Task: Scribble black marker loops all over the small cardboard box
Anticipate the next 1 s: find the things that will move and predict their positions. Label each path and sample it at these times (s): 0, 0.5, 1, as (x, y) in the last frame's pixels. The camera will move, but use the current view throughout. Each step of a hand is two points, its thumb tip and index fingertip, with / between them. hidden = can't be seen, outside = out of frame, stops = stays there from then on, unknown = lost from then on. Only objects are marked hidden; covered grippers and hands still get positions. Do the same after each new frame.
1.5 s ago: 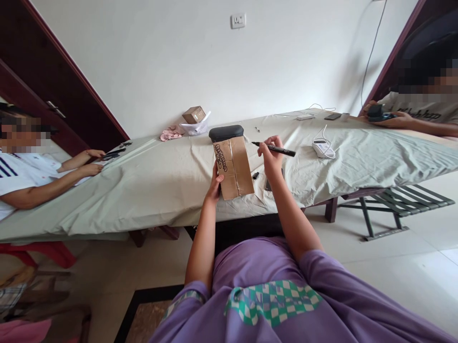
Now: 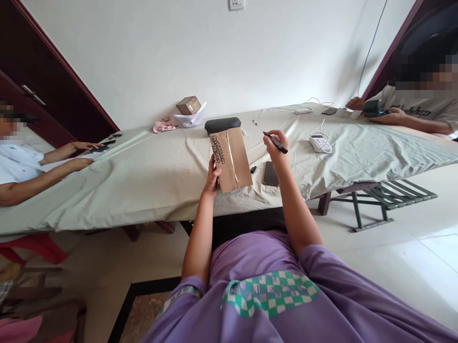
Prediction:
black marker pen: (276, 142) (258, 172) (256, 174)
right hand: (262, 136)/(266, 137) (256, 174)/(251, 170) (253, 178)/(248, 178)

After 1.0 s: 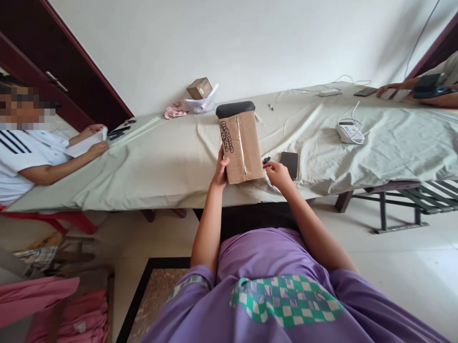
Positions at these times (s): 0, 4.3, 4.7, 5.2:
small cardboard box with black scribbles: (240, 147) hidden (220, 148) (220, 151)
black marker pen: (270, 166) (269, 161) (265, 155) (276, 133)
black marker cap: (266, 160) (259, 165) (254, 155) (275, 119)
right hand: (266, 170)/(260, 170) (269, 164)/(263, 164) (274, 156)/(271, 156) (274, 141)/(272, 145)

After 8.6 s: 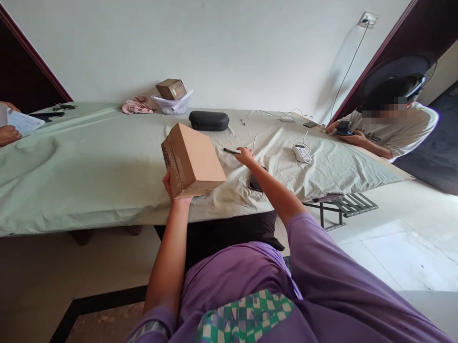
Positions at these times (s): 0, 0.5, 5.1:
small cardboard box with black scribbles: (192, 160) (212, 159) (217, 155)
black marker pen: (235, 152) (244, 149) (244, 149)
left hand: (167, 171)/(179, 163) (212, 174)/(192, 153) (199, 171)/(215, 167)
right hand: (236, 156)/(235, 151) (218, 172)/(231, 145) unknown

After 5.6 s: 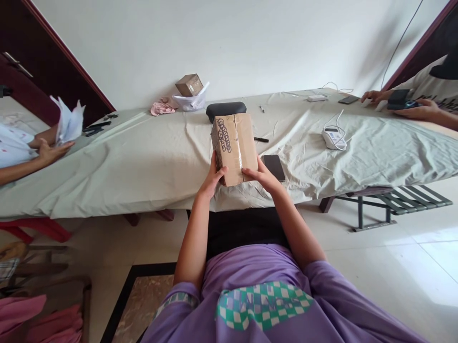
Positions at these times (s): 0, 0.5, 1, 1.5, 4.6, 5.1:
small cardboard box with black scribbles: (235, 149) (222, 144) (224, 142) (229, 168) hidden (237, 172)
left hand: (226, 164)/(217, 148) (212, 164)/(212, 149) (207, 160)/(204, 150) (205, 189)/(197, 160) unknown
right hand: (242, 168)/(245, 145) (239, 176)/(253, 141) (235, 184)/(271, 135) (258, 194)/(261, 145) unknown

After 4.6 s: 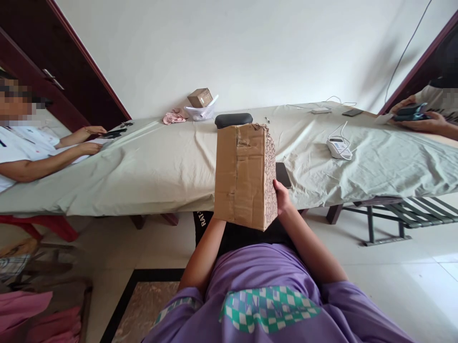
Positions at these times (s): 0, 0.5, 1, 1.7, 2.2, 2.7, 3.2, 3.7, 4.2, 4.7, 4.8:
small cardboard box with black scribbles: hidden (245, 177) (249, 170) (245, 164) (244, 158) (237, 147) (231, 139) (235, 142) (238, 146) (245, 139) (247, 138)
black marker pen: hidden (266, 148) hidden hidden hidden (265, 148) (265, 149) (268, 141) (278, 123) (259, 132) (261, 133)
black marker cap: hidden hidden hidden hidden hidden (258, 145) (258, 146) (264, 134) (261, 138) hidden hidden

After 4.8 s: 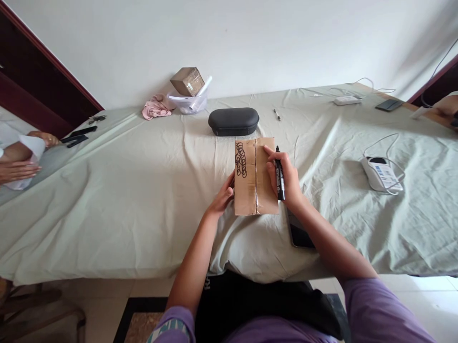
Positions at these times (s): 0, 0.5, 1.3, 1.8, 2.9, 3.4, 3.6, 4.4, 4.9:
small cardboard box with black scribbles: (255, 176) (258, 172) (257, 168) (257, 167) (258, 171) (254, 168) (255, 171) (245, 175) (241, 174)
black marker pen: (280, 174) (275, 173) (269, 166) (273, 162) (287, 157) (291, 162) (290, 170) (294, 187) (292, 185)
left hand: (233, 186)/(242, 170) (243, 181)/(242, 166) (244, 178)/(241, 161) (243, 179)/(240, 161) (240, 187)/(238, 165) (239, 191)/(236, 167) (245, 193)/(235, 167) (234, 201)/(232, 174) (229, 199)/(229, 174)
right hand: (267, 163)/(265, 162) (253, 166)/(254, 160) (250, 166)/(253, 167) (252, 162)/(255, 163) (268, 145)/(270, 148) (266, 145)/(273, 152) (271, 154)/(275, 160) (294, 180)/(293, 177) (272, 187)/(284, 184)

